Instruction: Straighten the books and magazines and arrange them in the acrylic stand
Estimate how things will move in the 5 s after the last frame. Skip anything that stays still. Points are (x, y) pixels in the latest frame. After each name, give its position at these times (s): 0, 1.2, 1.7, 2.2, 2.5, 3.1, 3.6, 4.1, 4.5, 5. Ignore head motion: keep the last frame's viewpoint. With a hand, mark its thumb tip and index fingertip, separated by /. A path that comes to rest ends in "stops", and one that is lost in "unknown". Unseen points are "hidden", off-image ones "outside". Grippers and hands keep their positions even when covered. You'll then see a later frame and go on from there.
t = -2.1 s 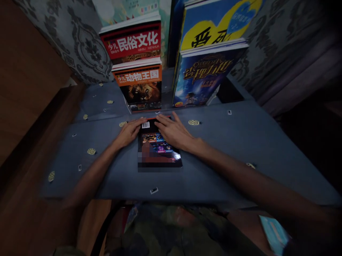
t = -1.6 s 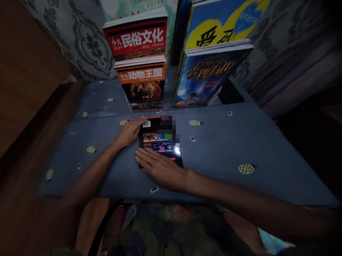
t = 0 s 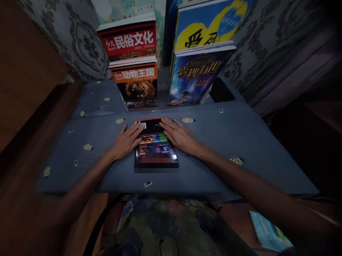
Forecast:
red and black book titled 名胜典故: (156, 142) (159, 177) (154, 130) (152, 135) stops
right hand: (165, 132)/(156, 125) (182, 187)/(169, 177) (177, 129)/(172, 128) (167, 131)/(165, 128) (157, 130)/(153, 131) (139, 128)/(133, 120) (163, 118)/(156, 114) (167, 112)/(160, 106) (166, 114)/(159, 109) (165, 114)/(159, 110)

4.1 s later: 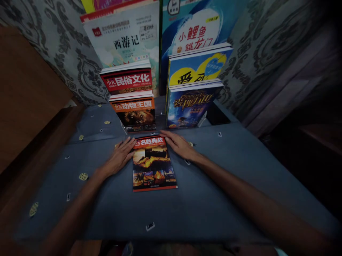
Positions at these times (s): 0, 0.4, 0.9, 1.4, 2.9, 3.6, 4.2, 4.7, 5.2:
red and black book titled 名胜典故: (152, 162) (153, 161) (152, 161) (152, 161) (151, 162) (150, 161) (150, 163) (136, 160) (137, 161)
left hand: (133, 152)/(136, 142) (129, 164)/(137, 153) (129, 185)/(139, 170) (154, 157)/(160, 147) (141, 163)/(141, 150) (139, 143)/(139, 143) (139, 141)/(140, 140) (137, 142)/(140, 138) (153, 152)/(158, 145)
right hand: (165, 138)/(158, 131) (164, 139)/(157, 134) (164, 140)/(157, 135) (165, 139)/(157, 134) (150, 167)/(150, 149) (155, 165)/(156, 148) (162, 158)/(160, 142) (164, 158)/(156, 155) (164, 158)/(157, 155)

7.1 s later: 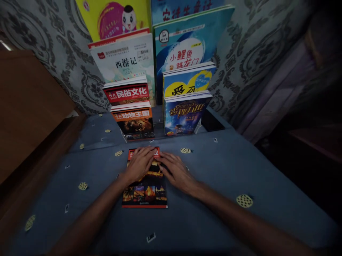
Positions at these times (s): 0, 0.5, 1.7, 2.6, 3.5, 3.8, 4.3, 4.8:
left hand: (153, 157)/(158, 151) (145, 155)/(151, 146) (145, 155)/(149, 148) (133, 154)/(136, 148) stops
right hand: (160, 166)/(153, 158) (151, 160)/(146, 151) (153, 158)/(149, 149) stops

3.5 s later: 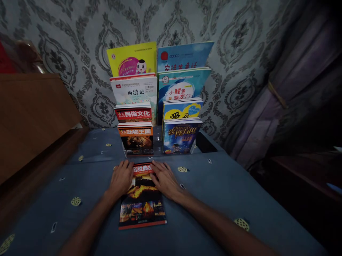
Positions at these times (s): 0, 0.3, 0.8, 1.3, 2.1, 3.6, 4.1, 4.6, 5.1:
red and black book titled 名胜典故: (141, 192) (141, 192) (142, 192) (141, 192) (142, 195) (145, 204) (145, 204) (145, 203) (151, 185)
left hand: (132, 168)/(133, 164) (132, 168)/(133, 165) (132, 168)/(133, 164) (132, 169)/(133, 165) (134, 167)/(130, 167) (132, 167)/(129, 172) (133, 164)/(129, 177) (130, 158)/(128, 171) (136, 161)/(138, 163)
right hand: (152, 174)/(149, 166) (151, 174)/(149, 166) (151, 174)/(148, 165) (150, 176)/(148, 166) (147, 181)/(147, 167) unknown

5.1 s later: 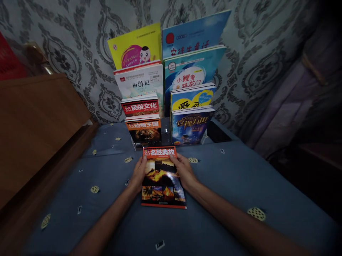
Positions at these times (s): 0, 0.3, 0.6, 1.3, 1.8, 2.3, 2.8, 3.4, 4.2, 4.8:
red and black book titled 名胜典故: (161, 176) (160, 178) (159, 174) (153, 179) (152, 180) (159, 184) (160, 185) (159, 183) (159, 183) (161, 185)
left hand: (146, 153)/(148, 156) (143, 153)/(151, 157) (151, 156)/(150, 153) (145, 168)/(144, 160) (144, 169)/(146, 161) (147, 173)/(146, 172) (153, 168)/(156, 161) (173, 178)/(180, 169) (150, 177)/(157, 169) (145, 168)/(145, 160)
right hand: (168, 154)/(167, 155) (166, 155)/(164, 156) (168, 150)/(163, 152) (155, 173)/(147, 169) (154, 161)/(148, 155) (175, 167)/(169, 164) (178, 164)/(169, 161) (181, 163)/(172, 156) (167, 186)/(163, 175) (177, 199)/(170, 185)

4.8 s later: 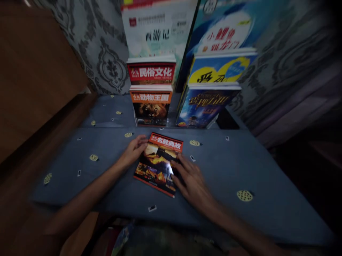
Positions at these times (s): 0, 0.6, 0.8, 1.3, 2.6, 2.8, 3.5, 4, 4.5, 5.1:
red and black book titled 名胜典故: (160, 161) (160, 161) (156, 152) (153, 141) (152, 105) stops
left hand: (146, 144)/(147, 137) (146, 130)/(150, 133) (139, 117)/(149, 124) (135, 122)/(139, 119) (134, 102)/(136, 95) (136, 105)/(135, 99) (138, 102)/(138, 100) (136, 104)/(136, 105) (137, 104)/(138, 82) (138, 101)/(140, 86)
right hand: (175, 174)/(169, 162) (172, 162)/(176, 146) (167, 146)/(170, 133) (168, 146)/(167, 128) (170, 102)/(163, 95) (169, 102)/(162, 98) (169, 104)/(166, 100) (168, 105)/(165, 103) (167, 108)/(164, 107) (167, 111)/(165, 110)

